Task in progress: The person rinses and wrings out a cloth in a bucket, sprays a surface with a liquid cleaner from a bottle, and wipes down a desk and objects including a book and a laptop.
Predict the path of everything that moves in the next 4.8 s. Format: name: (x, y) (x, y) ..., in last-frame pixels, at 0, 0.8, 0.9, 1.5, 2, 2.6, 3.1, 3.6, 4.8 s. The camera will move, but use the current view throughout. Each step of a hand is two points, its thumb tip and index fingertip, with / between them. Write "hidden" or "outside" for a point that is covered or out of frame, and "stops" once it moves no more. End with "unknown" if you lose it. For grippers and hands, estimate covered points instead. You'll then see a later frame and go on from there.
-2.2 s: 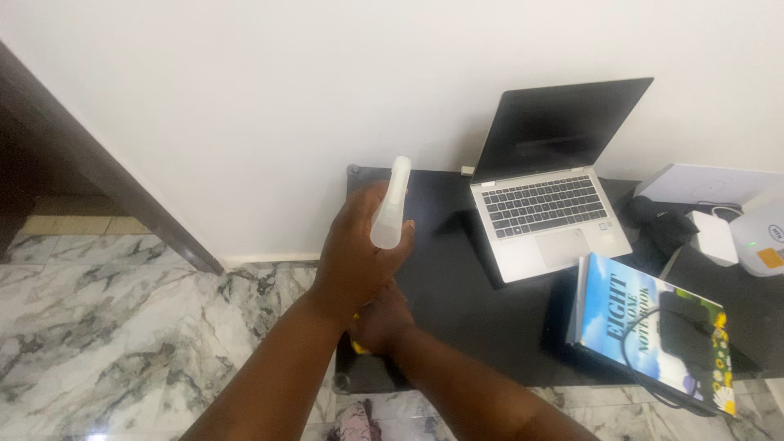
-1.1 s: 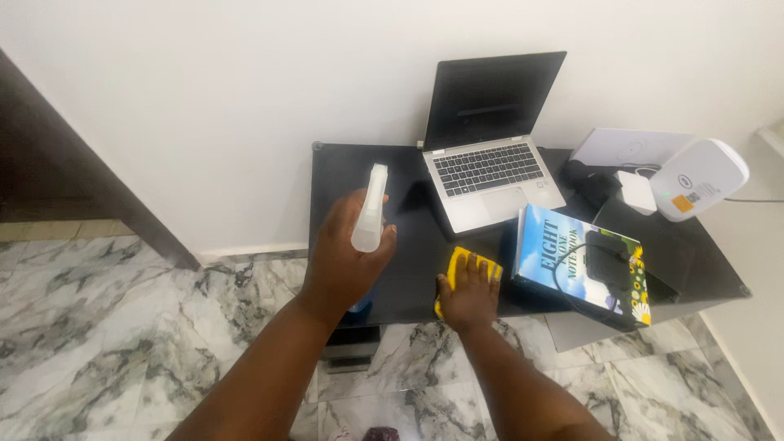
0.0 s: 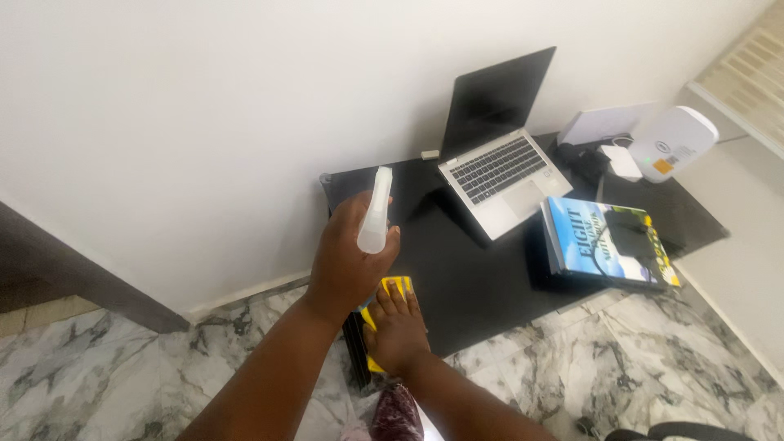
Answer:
spray bottle with blue liquid: (371, 241) (333, 185) (328, 182) (328, 164) (372, 171) (458, 204) (468, 208) (409, 218) (502, 248)
yellow cloth: (388, 316) (363, 223) (357, 210) (395, 199) (437, 228) (483, 272) (490, 287) (412, 279) (513, 291)
left hand: (395, 231)/(381, 198) (355, 171)/(338, 142) (350, 167)/(332, 138) (348, 153)/(338, 125) (395, 162)/(385, 134) (483, 197)/(473, 163) (490, 199)/(479, 169) (431, 207)/(416, 173) (525, 239)/(514, 209)
right hand: (366, 329)/(371, 294) (319, 238)/(339, 197) (319, 229)/(343, 199) (374, 198)/(386, 178) (424, 222)/(444, 205) (462, 268)/(478, 246) (461, 281)/(488, 261) (376, 284)/(392, 257) (490, 293)/(499, 264)

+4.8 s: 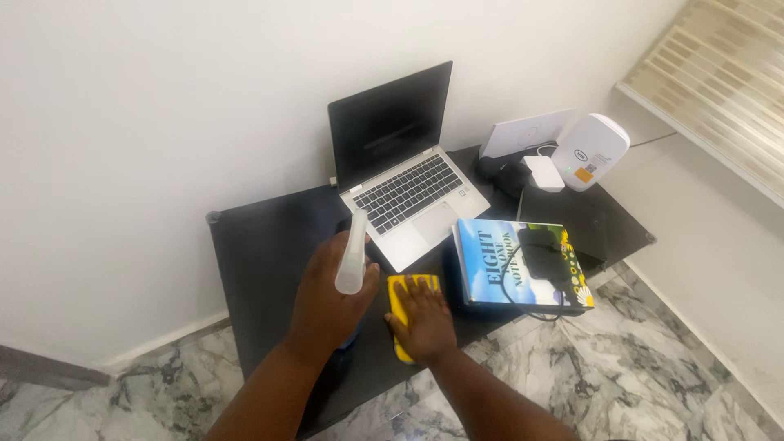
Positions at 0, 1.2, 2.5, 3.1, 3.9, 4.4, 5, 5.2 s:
spray bottle with blue liquid: (349, 283) (263, 332) (295, 292) (281, 284) (289, 282) (246, 287) (188, 306) (179, 312)
yellow cloth: (414, 311) (314, 365) (386, 316) (381, 295) (416, 315) (357, 282) (282, 263) (302, 286)
left hand: (374, 270)/(360, 238) (292, 315)/(275, 274) (323, 273)/(305, 240) (307, 265)/(287, 229) (314, 265)/(299, 232) (271, 269)/(251, 234) (222, 276)/(195, 240) (216, 280)/(188, 246)
right hand: (388, 316)/(400, 282) (267, 394)/(292, 346) (386, 312)/(390, 317) (357, 310)/(360, 280) (386, 318)/(402, 290) (326, 286)/(342, 259) (258, 305)/(250, 274) (280, 322)/(271, 285)

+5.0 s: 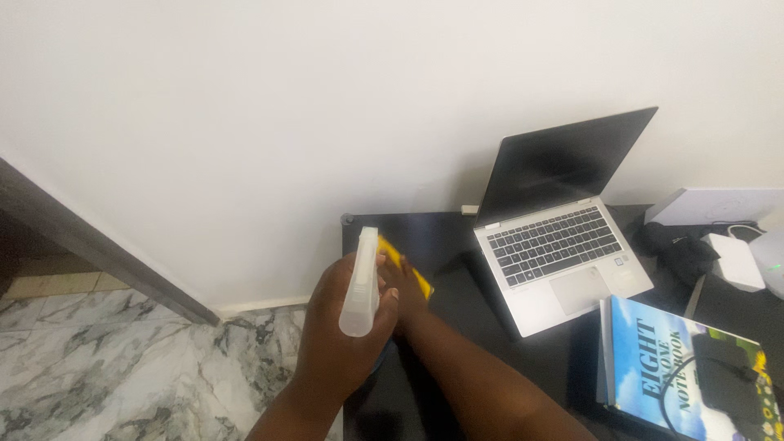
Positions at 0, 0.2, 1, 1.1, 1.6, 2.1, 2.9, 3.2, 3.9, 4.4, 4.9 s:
spray bottle with blue liquid: (356, 320) (350, 324) (374, 323) (380, 323) (404, 336) (413, 353) (549, 366) (550, 362) (735, 357) outside outside
yellow cloth: (402, 272) (421, 306) (426, 353) (437, 362) (527, 389) outside (584, 391) (581, 376) outside outside outside
left hand: (391, 298)/(377, 254) (387, 302)/(371, 259) (411, 310)/(398, 264) (421, 313)/(408, 267) (449, 336)/(438, 285) (459, 366)/(448, 308) (626, 378)/(612, 334) (633, 373)/(609, 330) outside outside outside
right hand: (370, 306)/(369, 273) (392, 335)/(392, 294) (374, 378)/(368, 337) (398, 385)/(393, 335) (484, 362)/(511, 338) outside/(362, 392) (523, 362)/(542, 333) (529, 373)/(530, 342) (780, 413)/(767, 383) outside outside

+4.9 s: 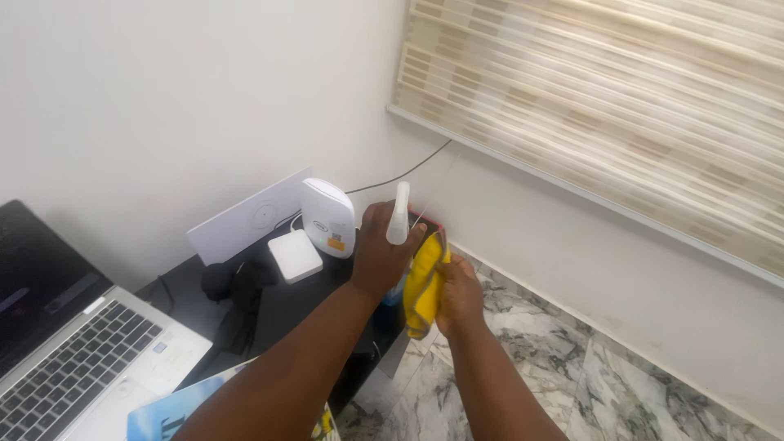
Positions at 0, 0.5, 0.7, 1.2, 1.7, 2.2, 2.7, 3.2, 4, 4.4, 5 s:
spray bottle with blue liquid: (396, 245) (402, 227) (402, 228) (389, 250) stops
yellow cloth: (424, 284) (427, 251) (433, 251) (451, 312) outside outside outside outside hidden hidden hidden
black external drive with cable: (267, 386) (267, 386) (267, 386) (267, 386) (267, 386) (267, 386) (267, 386) (267, 386) (249, 400) (293, 376) (339, 317)
left hand: (421, 229)/(406, 206) (427, 211)/(404, 195) (428, 217)/(401, 194) (438, 292)/(425, 280) outside outside outside outside outside/(211, 417) (266, 378)/(275, 377) (323, 319)/(322, 320)
right hand: (441, 259)/(436, 250) (432, 243)/(431, 235) (440, 244)/(436, 236) (471, 302)/(468, 289) outside outside outside outside outside/(265, 407) (273, 392)/(304, 335) (328, 331)/(330, 287)

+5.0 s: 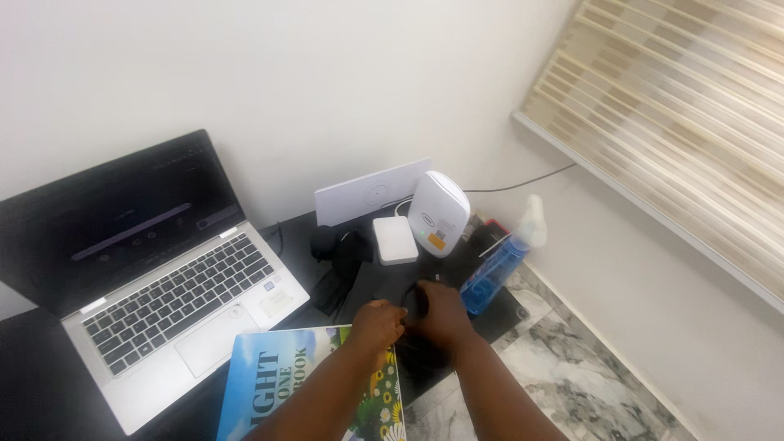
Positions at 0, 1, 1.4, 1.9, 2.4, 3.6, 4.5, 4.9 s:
colorful Eight in One notebook: (312, 386) (333, 367) (337, 359) (332, 363) (329, 329) (71, 400) (18, 399) (15, 401)
black external drive with cable: (418, 312) (426, 294) stops
left hand: (402, 309)/(398, 309) (267, 417)/(245, 399) (254, 407)/(257, 381) (229, 376)/(252, 348) (275, 336)/(287, 323) outside outside outside
right hand: (407, 323)/(419, 282) (367, 347)/(409, 326) (366, 359)/(406, 341) (348, 343)/(359, 332) (365, 321)/(368, 306) (74, 399)/(84, 347) (22, 399)/(35, 380) (25, 398)/(38, 381)

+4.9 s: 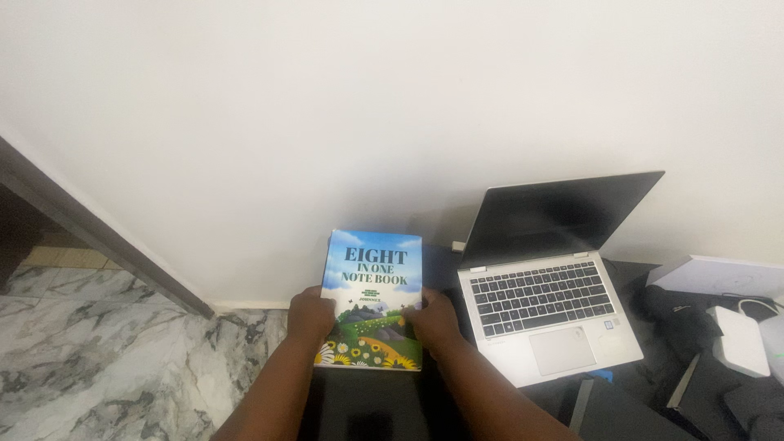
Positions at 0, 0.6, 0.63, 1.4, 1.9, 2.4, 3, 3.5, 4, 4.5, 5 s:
colorful Eight in One notebook: (371, 300) (372, 293) (370, 293) (363, 277) stops
black Holy Bible: (625, 418) (625, 418) (625, 418) (625, 418) outside (620, 434) (613, 413) (479, 373) (401, 327) (438, 323) (391, 309)
left hand: (331, 300)/(328, 292) (357, 313)/(338, 284) (363, 314)/(344, 285) (574, 437)/(546, 388) outside/(551, 409) (582, 420)/(550, 414) (566, 422)/(575, 410) (428, 373)/(462, 369) (367, 359)/(380, 332) (450, 437)/(437, 356) (359, 311)/(345, 307)
right hand: (405, 312)/(406, 301) (403, 318)/(427, 291) (407, 319)/(430, 293) (636, 426)/(644, 420) outside outside (757, 436)/(721, 389) (468, 361)/(508, 307) (454, 383)/(433, 381) (477, 341)/(454, 319) (422, 307)/(424, 295)

